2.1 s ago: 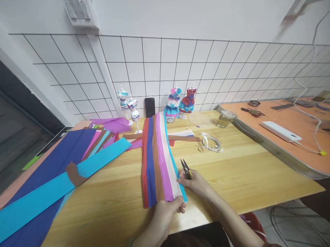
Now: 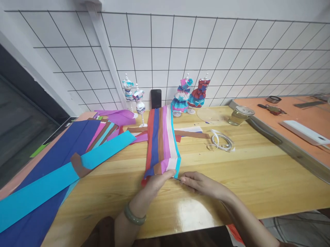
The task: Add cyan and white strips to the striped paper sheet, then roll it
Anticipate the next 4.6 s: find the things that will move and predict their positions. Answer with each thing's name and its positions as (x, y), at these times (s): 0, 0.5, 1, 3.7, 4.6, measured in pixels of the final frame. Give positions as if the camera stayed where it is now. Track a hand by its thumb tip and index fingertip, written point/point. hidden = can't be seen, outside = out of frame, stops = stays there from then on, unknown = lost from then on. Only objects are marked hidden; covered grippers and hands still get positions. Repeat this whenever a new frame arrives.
striped paper sheet: (162, 143) (162, 143) (162, 143) (166, 155) (164, 147)
black and yellow thread snips: (180, 179) (179, 179) (180, 179) (183, 133) (194, 170)
left hand: (174, 170)/(168, 161) (175, 170)/(170, 163) (173, 170)/(169, 163) (184, 194)/(185, 197) (182, 173)/(182, 177)
right hand: (182, 178)/(183, 188) (181, 178)/(182, 188) (180, 179)/(184, 188) (174, 138)/(179, 140) (194, 163)/(187, 169)

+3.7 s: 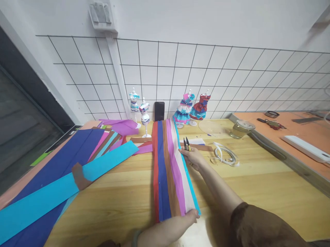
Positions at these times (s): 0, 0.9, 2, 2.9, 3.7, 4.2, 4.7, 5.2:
striped paper sheet: (170, 168) (169, 160) stops
black and yellow thread snips: (187, 145) (200, 185) (192, 214) (193, 207) (186, 194) (193, 191) (198, 189) (204, 186)
left hand: (191, 213)/(191, 216) (188, 188)/(187, 192) (183, 188)/(182, 187) (183, 186)/(183, 189) (185, 189)/(185, 191) (185, 189)/(184, 189) (187, 190)/(186, 192) (187, 191)/(187, 190)
right hand: (178, 150)/(183, 152) (200, 177)/(192, 184) (192, 199)/(182, 201) (195, 200)/(185, 202) (190, 202)/(183, 198) (195, 197)/(188, 192) (189, 192)/(190, 185) (196, 187)/(196, 182)

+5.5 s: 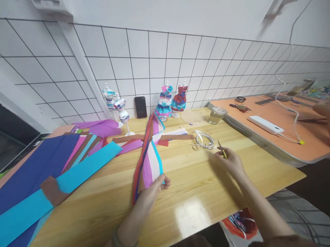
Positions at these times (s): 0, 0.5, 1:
black and yellow thread snips: (222, 150) (215, 139) (204, 135)
left hand: (166, 174)/(168, 180) (166, 176)/(160, 171) (167, 176)/(164, 177)
right hand: (214, 154)/(216, 149) (210, 145)/(211, 140) (199, 141)/(201, 138)

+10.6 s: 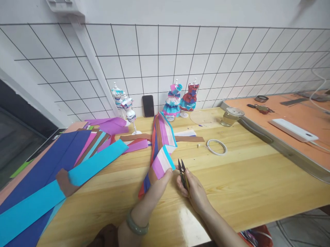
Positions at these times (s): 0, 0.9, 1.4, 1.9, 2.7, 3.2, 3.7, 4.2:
black and yellow thread snips: (184, 175) (177, 182) (180, 186) (178, 179) stops
right hand: (186, 169)/(175, 168) (177, 176)/(171, 177) (178, 176)/(173, 177) stops

